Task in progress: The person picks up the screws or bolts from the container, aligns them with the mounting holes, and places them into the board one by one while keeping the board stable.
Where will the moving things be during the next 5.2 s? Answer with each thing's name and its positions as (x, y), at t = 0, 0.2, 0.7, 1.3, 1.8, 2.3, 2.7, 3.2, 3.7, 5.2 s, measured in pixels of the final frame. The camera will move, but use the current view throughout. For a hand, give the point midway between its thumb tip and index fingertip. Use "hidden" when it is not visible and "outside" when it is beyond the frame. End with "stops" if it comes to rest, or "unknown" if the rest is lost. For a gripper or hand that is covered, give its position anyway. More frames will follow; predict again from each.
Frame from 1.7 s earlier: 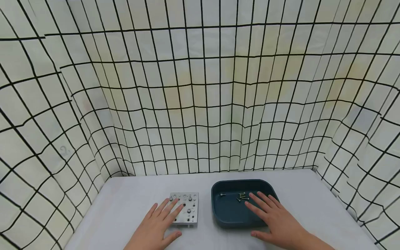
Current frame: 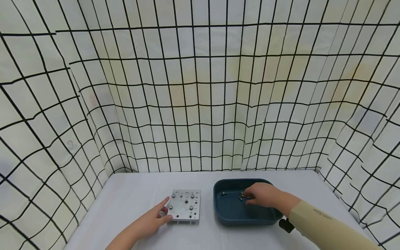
small silver screw: (240, 199) (240, 199) (240, 199) hidden hidden hidden hidden (239, 189) (236, 190) (183, 207)
right hand: (237, 201) (236, 200) (234, 198) (233, 197) (232, 198) (232, 197) (232, 195) (232, 190) (228, 189) (176, 207)

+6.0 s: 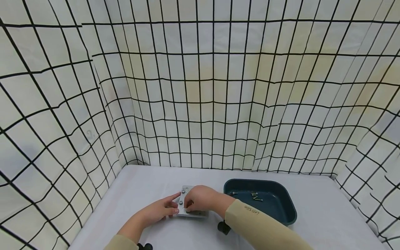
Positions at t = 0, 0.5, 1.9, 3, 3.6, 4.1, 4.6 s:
right hand: (179, 209) (178, 211) (184, 200) (245, 189) (252, 197) stops

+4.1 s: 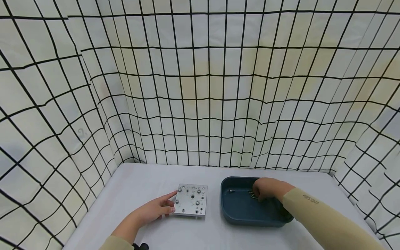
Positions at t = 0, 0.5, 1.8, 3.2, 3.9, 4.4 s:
small silver screw: (255, 198) (255, 198) (246, 188) (200, 200) (196, 208) hidden
right hand: (251, 198) (250, 196) (237, 186) (192, 199) (188, 207) (187, 212)

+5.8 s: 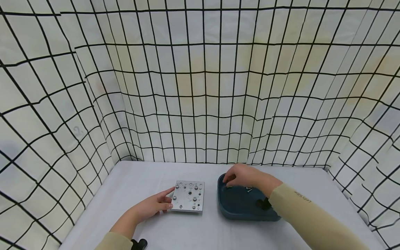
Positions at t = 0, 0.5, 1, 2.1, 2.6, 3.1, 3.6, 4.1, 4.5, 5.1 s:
small silver screw: (249, 190) (249, 190) (249, 190) hidden hidden hidden (241, 186) (235, 187) (229, 184) (208, 190)
right hand: (217, 184) (237, 186) (240, 190) (240, 192) (238, 191) (238, 187) (233, 187) (227, 186) (221, 183) (201, 189)

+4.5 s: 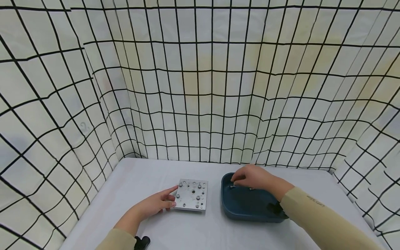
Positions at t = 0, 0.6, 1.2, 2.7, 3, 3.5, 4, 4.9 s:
small silver screw: (234, 184) (213, 189) (192, 188) (188, 185) stops
right hand: (225, 182) (205, 188) (184, 187) (179, 186) (179, 186) (181, 182) (197, 177) (239, 182)

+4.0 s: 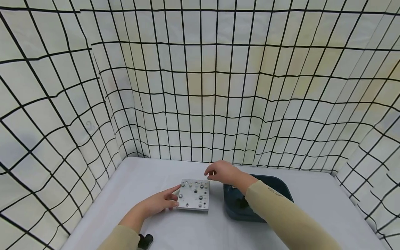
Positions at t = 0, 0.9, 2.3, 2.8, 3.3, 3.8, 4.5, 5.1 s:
small silver screw: (254, 188) (254, 188) hidden hidden hidden (247, 185) (237, 181) (210, 177)
right hand: (199, 177) (242, 183) (244, 191) (243, 191) (241, 188) (239, 185) (228, 180) (202, 176)

